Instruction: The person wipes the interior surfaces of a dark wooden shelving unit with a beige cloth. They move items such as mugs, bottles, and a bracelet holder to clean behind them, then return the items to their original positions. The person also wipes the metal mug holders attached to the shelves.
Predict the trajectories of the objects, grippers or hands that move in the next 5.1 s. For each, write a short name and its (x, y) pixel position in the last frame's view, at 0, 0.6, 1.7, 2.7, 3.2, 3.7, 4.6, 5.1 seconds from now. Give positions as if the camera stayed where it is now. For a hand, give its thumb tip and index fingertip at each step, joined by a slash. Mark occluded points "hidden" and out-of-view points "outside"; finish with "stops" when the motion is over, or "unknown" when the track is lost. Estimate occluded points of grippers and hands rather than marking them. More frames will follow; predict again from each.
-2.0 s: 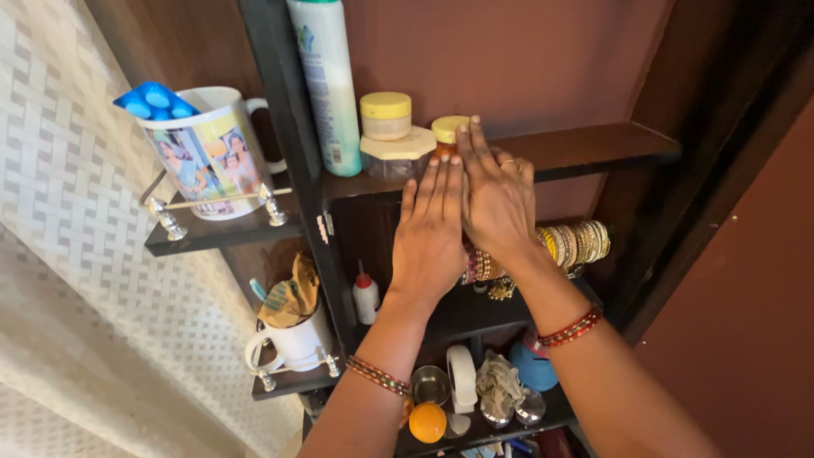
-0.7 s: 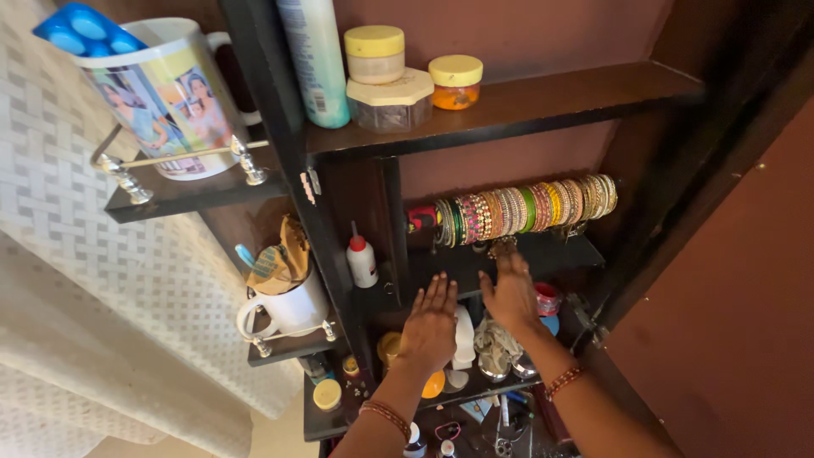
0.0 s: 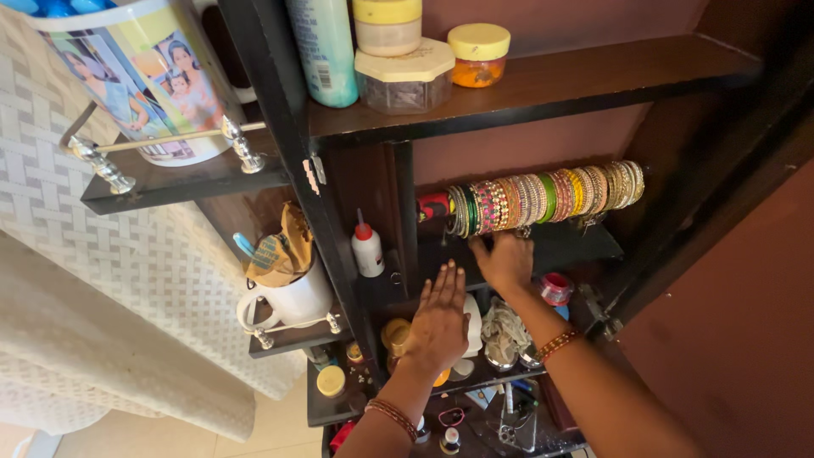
black-capped nail polish bottle: hidden (478, 274) (526, 13) (518, 32) stops
gold beaded jewelry piece: (521, 233) (521, 233) (521, 233) (521, 233) (519, 241) (517, 249) (598, 0) (559, 42)
left hand: (466, 314)/(457, 271) (468, 318)/(463, 271) (537, 128)/(520, 49) (536, 126)/(529, 52) (524, 205)/(548, 144) (496, 301)/(505, 250) (503, 138)/(516, 61) (506, 144)/(516, 73)
right hand: (472, 239)/(485, 239) (474, 285)/(488, 279) (524, 35)/(530, 34) (512, 266)/(510, 249) (505, 255)/(512, 229) (513, 258)/(508, 244) (585, 15)/outside (560, 41)/(572, 23)

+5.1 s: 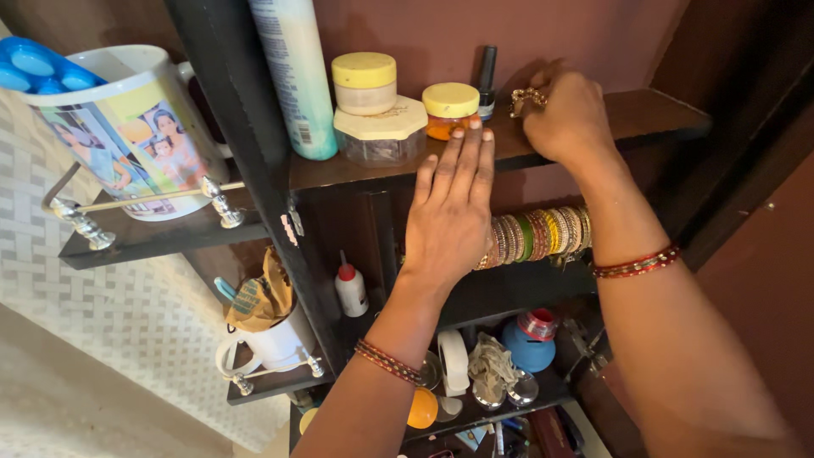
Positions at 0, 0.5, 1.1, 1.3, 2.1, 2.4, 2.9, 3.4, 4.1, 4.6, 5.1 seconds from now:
beige cloth: (492, 364) (492, 364) (492, 364) (491, 363) (487, 362) (498, 350) (521, 364) (486, 373) (458, 356) (445, 324) (427, 325)
left hand: (478, 196)/(483, 133) (476, 199)/(481, 134) (495, 242)/(498, 181) (505, 324)/(507, 279) (460, 432)/(465, 385) (471, 420)/(473, 370) (524, 387)/(499, 335) (469, 346)/(473, 320) (440, 373)/(444, 335) (431, 339)/(436, 310) (413, 346)/(400, 324)
right hand: (526, 100)/(536, 84) (517, 96)/(535, 80) (524, 217)/(515, 180) (520, 303)/(515, 287) (500, 362)/(500, 349) (522, 351)/(522, 341) (540, 369)/(537, 353) (479, 423)/(497, 368) (473, 391)/(489, 349) (464, 363)/(474, 317) (439, 336)/(423, 310)

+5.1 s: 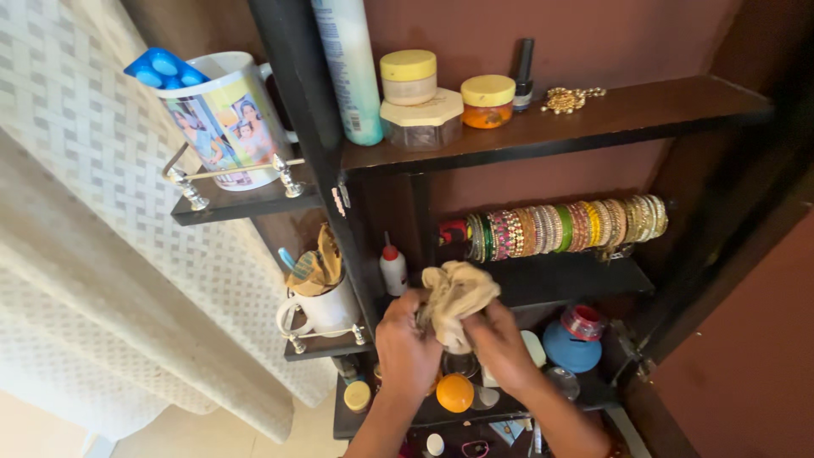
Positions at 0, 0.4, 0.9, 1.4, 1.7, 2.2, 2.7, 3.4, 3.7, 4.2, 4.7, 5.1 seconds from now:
beige cloth: (455, 299) (378, 228) (368, 256) (375, 320) (402, 318) (415, 313) (433, 310) (424, 293) (454, 212) (453, 222) (473, 198) (450, 200)
left hand: (440, 315)/(430, 295) (347, 307)/(341, 264) (330, 302)/(325, 256) (339, 313)/(341, 271) (370, 326)/(377, 289) (400, 336)/(400, 290) (398, 306)/(389, 251) (391, 306)/(380, 252) (403, 309)/(394, 254) (409, 311)/(401, 257) (437, 310)/(447, 262) (434, 353)/(447, 334)
right hand: (466, 311)/(454, 286) (397, 255)/(382, 215) (382, 271)/(377, 236) (389, 332)/(389, 300) (397, 341)/(403, 328) (432, 326)/(428, 304) (437, 328)/(437, 303) (437, 302)/(439, 272) (473, 194)/(476, 177) (468, 221)/(456, 197) (491, 182)/(484, 165) (452, 193)/(447, 184)

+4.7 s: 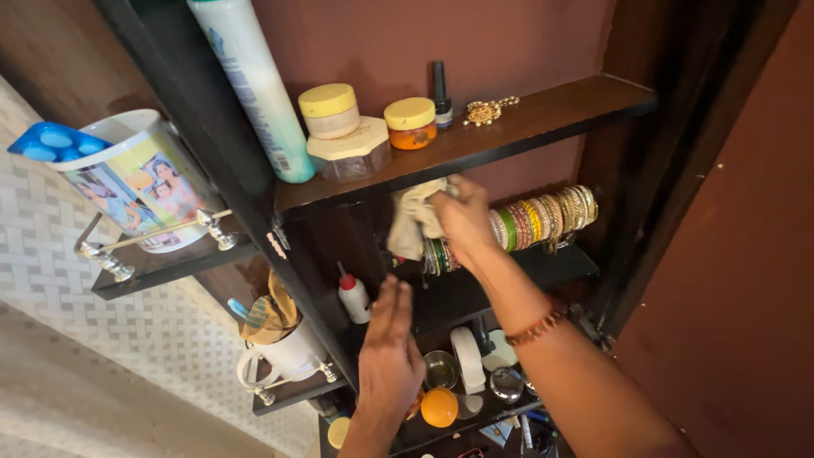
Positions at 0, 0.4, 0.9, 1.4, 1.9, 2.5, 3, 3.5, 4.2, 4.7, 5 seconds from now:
beige cloth: (416, 216) (395, 222) (404, 272) (437, 196) (601, 149) (638, 175) (634, 215) (617, 218) (573, 260) (567, 253) (560, 268)
left hand: (401, 333)/(402, 284) (407, 376)/(418, 353) (413, 353)/(420, 336) (421, 333)/(426, 308) (438, 330)/(442, 306) (490, 305)/(482, 255) (530, 242)/(549, 180) (522, 204)/(531, 144) (519, 209)/(535, 150) (527, 247)/(539, 184) (519, 305)/(530, 269)
right hand: (431, 197)/(422, 182) (397, 213)/(390, 206) (402, 262)/(392, 255) (468, 211)/(445, 192) (600, 172)/(606, 158) (621, 215)/(628, 202) (630, 256)/(633, 236) (624, 266)/(626, 245) (587, 283)/(580, 262) (552, 273)/(565, 260) (545, 305)/(546, 275)

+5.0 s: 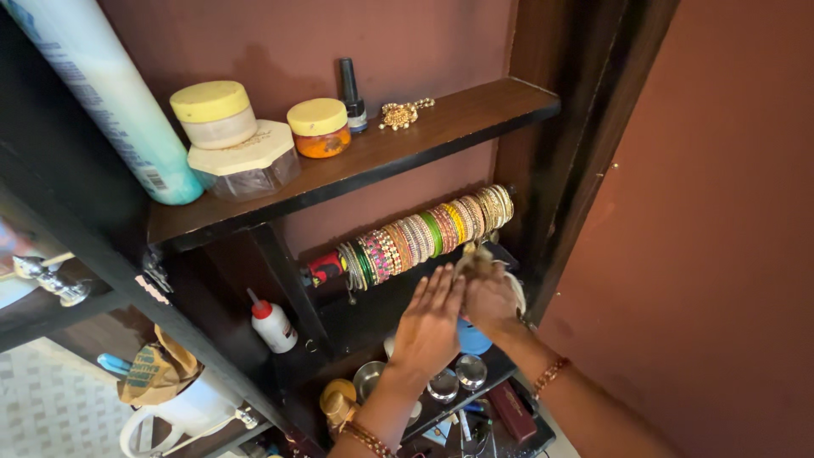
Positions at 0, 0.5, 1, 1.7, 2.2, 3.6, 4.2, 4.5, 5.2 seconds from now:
beige cloth: (483, 267) (431, 289) (424, 287) (360, 305) (359, 306) (453, 275) (489, 259) (480, 253) (480, 251)
left hand: (450, 312)/(458, 275) (401, 343)/(402, 304) (357, 383)/(330, 343) (343, 395)/(316, 353) (344, 396)/(317, 352) (373, 389)/(342, 346) (407, 364)/(389, 315) (413, 382)/(393, 316) (415, 388)/(392, 319)
right hand: (473, 306)/(471, 276) (416, 321)/(408, 298) (387, 307)/(380, 292) (348, 334)/(329, 308) (368, 320)/(350, 303) (457, 289)/(451, 267) (477, 279)/(474, 263) (481, 264)/(472, 250) (485, 260)/(480, 249)

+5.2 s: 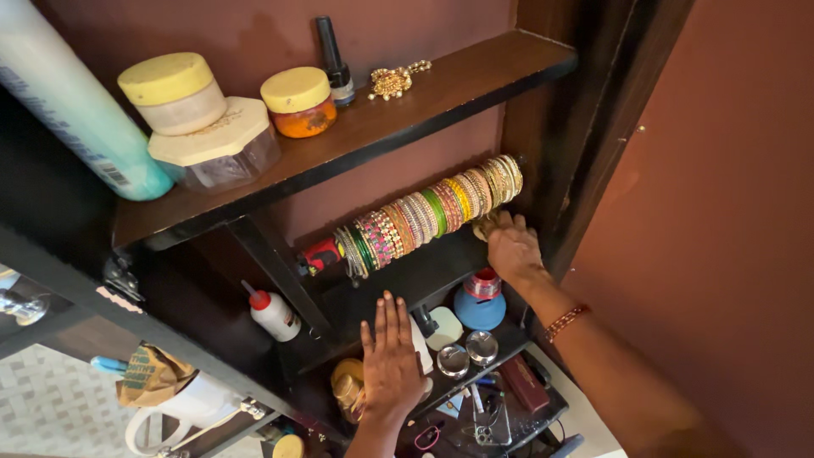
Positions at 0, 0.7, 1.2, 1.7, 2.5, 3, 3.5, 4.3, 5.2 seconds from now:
beige cloth: (488, 226) (459, 260) (514, 243) (522, 289) (452, 277) (431, 290) (370, 327) (350, 354) (277, 427)
left hand: (423, 373)/(396, 303) (416, 358)/(396, 303) (419, 355)/(395, 302) (418, 353)/(407, 302) (413, 366)/(392, 302) (371, 405)/(351, 354) (328, 432)/(297, 391) outside/(258, 421) outside/(226, 420)
right hand: (493, 237)/(488, 225) (478, 281)/(463, 263) (529, 270)/(523, 254) (524, 307)/(521, 287) (462, 296)/(445, 278) (440, 309)/(423, 288) (385, 347)/(365, 329) (360, 373)/(346, 361) (294, 432)/(265, 423)

